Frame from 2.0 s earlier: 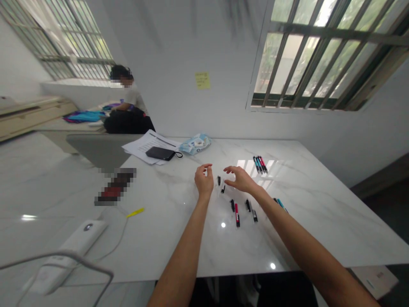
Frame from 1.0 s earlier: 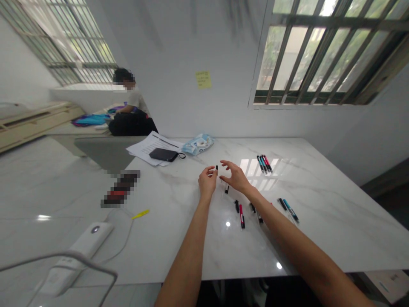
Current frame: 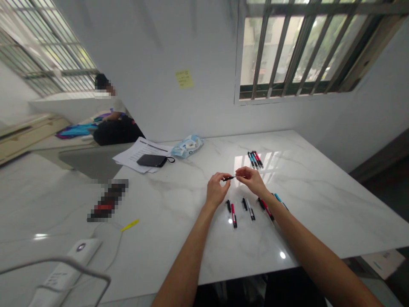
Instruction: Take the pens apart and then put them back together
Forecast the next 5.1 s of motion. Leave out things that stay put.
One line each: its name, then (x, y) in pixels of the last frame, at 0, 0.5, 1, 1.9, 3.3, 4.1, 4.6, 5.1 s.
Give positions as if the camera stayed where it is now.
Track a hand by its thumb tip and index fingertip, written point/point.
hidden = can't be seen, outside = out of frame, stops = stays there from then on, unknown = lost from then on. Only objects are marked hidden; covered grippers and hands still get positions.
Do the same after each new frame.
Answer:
black pen grip section: (228, 178) (228, 178) (230, 179) (205, 173) (210, 171) (212, 170) (203, 167) (201, 167)
white pen barrel with black clip: hidden hidden hidden (218, 181) (212, 181) (214, 179) (207, 177) (206, 177)
left hand: (229, 181)/(232, 177) (229, 181)/(232, 177) (232, 180)/(232, 175) (212, 173)/(209, 170) (215, 173)/(213, 170) (217, 172)/(214, 168) (208, 169)/(205, 166) (207, 169)/(203, 166)
right hand: (236, 177)/(236, 173) (236, 177)/(235, 177) (236, 174)/(239, 186) (218, 189)/(215, 167) (217, 163)/(219, 162) (216, 167)/(216, 166) (219, 186)/(216, 188) (218, 171)/(214, 172)

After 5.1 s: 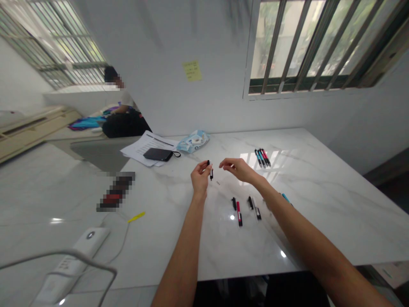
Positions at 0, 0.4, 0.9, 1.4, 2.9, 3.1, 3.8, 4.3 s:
black pen grip section: (207, 163) (219, 166) (219, 167) (208, 164) (236, 175) (239, 176) (251, 169) (248, 171)
white pen barrel with black clip: (212, 173) (220, 174) (222, 174) (212, 172) (230, 179) (229, 178) stops
thin pen ink refill: (231, 166) (232, 151) (225, 157) hidden hidden hidden (238, 172) (237, 173)
left hand: (213, 164)/(209, 162) (223, 168)/(219, 164) (224, 169)/(220, 165) (213, 165)/(209, 162) (239, 177)/(238, 172) (241, 179)/(237, 169) (228, 176)/(231, 173) (230, 177)/(234, 174)
right hand: (224, 168)/(220, 168) (226, 157)/(225, 158) (222, 164)/(222, 161) (221, 181)/(219, 182) (243, 175)/(242, 168) (240, 177)/(239, 174) (250, 171)/(245, 168) (247, 173)/(243, 170)

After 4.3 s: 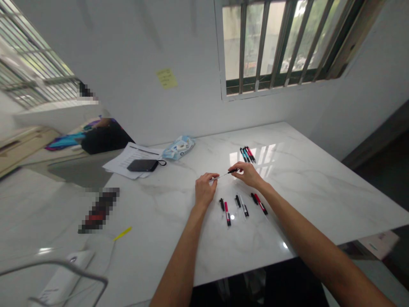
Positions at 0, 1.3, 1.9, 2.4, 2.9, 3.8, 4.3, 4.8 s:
black pen grip section: (233, 171) (228, 177) (229, 177) (227, 177) (227, 177) (240, 160) (238, 159) (242, 162)
white pen barrel with black clip: (215, 178) (219, 179) (220, 179) (219, 179) (218, 180) (239, 153) stops
right hand: (233, 173)/(228, 171) (230, 175)/(231, 178) (230, 174)/(233, 179) (229, 174)/(233, 179) (229, 173)/(233, 179) (242, 164)/(242, 161) (243, 162)/(243, 161) (274, 196)/(263, 183)

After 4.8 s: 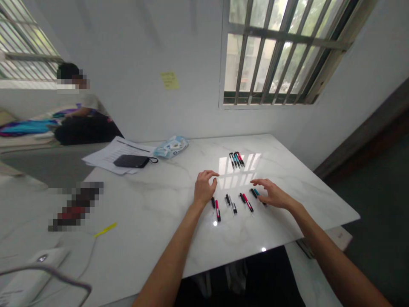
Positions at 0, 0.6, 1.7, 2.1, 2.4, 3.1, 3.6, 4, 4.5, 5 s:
black pen grip section: (253, 193) (254, 186) (227, 187) (229, 188) (229, 189) (230, 190) (230, 189) (221, 185) (225, 186) (225, 186)
left hand: (215, 179)/(220, 177) (222, 186)/(225, 185) (228, 190)/(228, 188) (229, 191)/(230, 189) (229, 192)/(230, 189) (230, 192)/(230, 189) (229, 190)/(228, 185) (224, 186)/(221, 180) (229, 189)/(226, 184) (228, 189)/(226, 183)
right hand: (260, 197)/(251, 184) (254, 192)/(249, 183) (242, 185)/(242, 183) (235, 189)/(235, 185) (234, 188)/(234, 185) (235, 187)/(236, 194) (233, 186)/(235, 198) (262, 203)/(253, 185) (268, 203)/(256, 185) (265, 194)/(256, 187)

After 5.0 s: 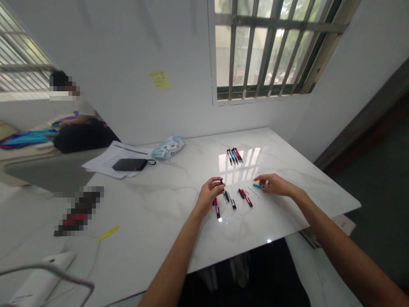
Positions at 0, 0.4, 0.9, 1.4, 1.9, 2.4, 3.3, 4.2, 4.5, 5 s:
blue pen barrel with black clip: (259, 186) (238, 186) (228, 190) stops
thin pen ink refill: (254, 193) (254, 193) (254, 192) (254, 192) hidden hidden hidden hidden (243, 175) (237, 179)
left hand: (225, 186)/(223, 180) (229, 188)/(226, 184) (228, 187)/(226, 183) (227, 186)/(225, 183) (232, 191)/(231, 187) stops
right hand: (263, 189)/(255, 182) (238, 189)/(240, 183) (236, 191)/(236, 187) (260, 195)/(259, 195) (239, 184)/(233, 183) (244, 181)/(239, 178) (249, 191)/(245, 186) (264, 182)/(262, 183) (243, 177)/(244, 176) (235, 183)/(235, 183)

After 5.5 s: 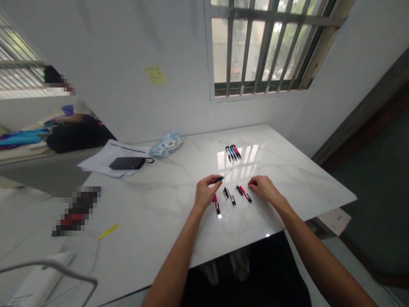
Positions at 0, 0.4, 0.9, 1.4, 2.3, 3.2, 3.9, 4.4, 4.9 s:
black pen grip section: hidden hidden hidden hidden (241, 167) (231, 179) (227, 180) stops
right hand: (251, 185)/(249, 187) (240, 167)/(240, 167) (237, 169)/(239, 167) (234, 172)/(236, 169) (240, 168)/(239, 166) (230, 180)/(229, 178) (231, 180)/(230, 181) (230, 181)/(231, 183) (231, 178)/(233, 183)

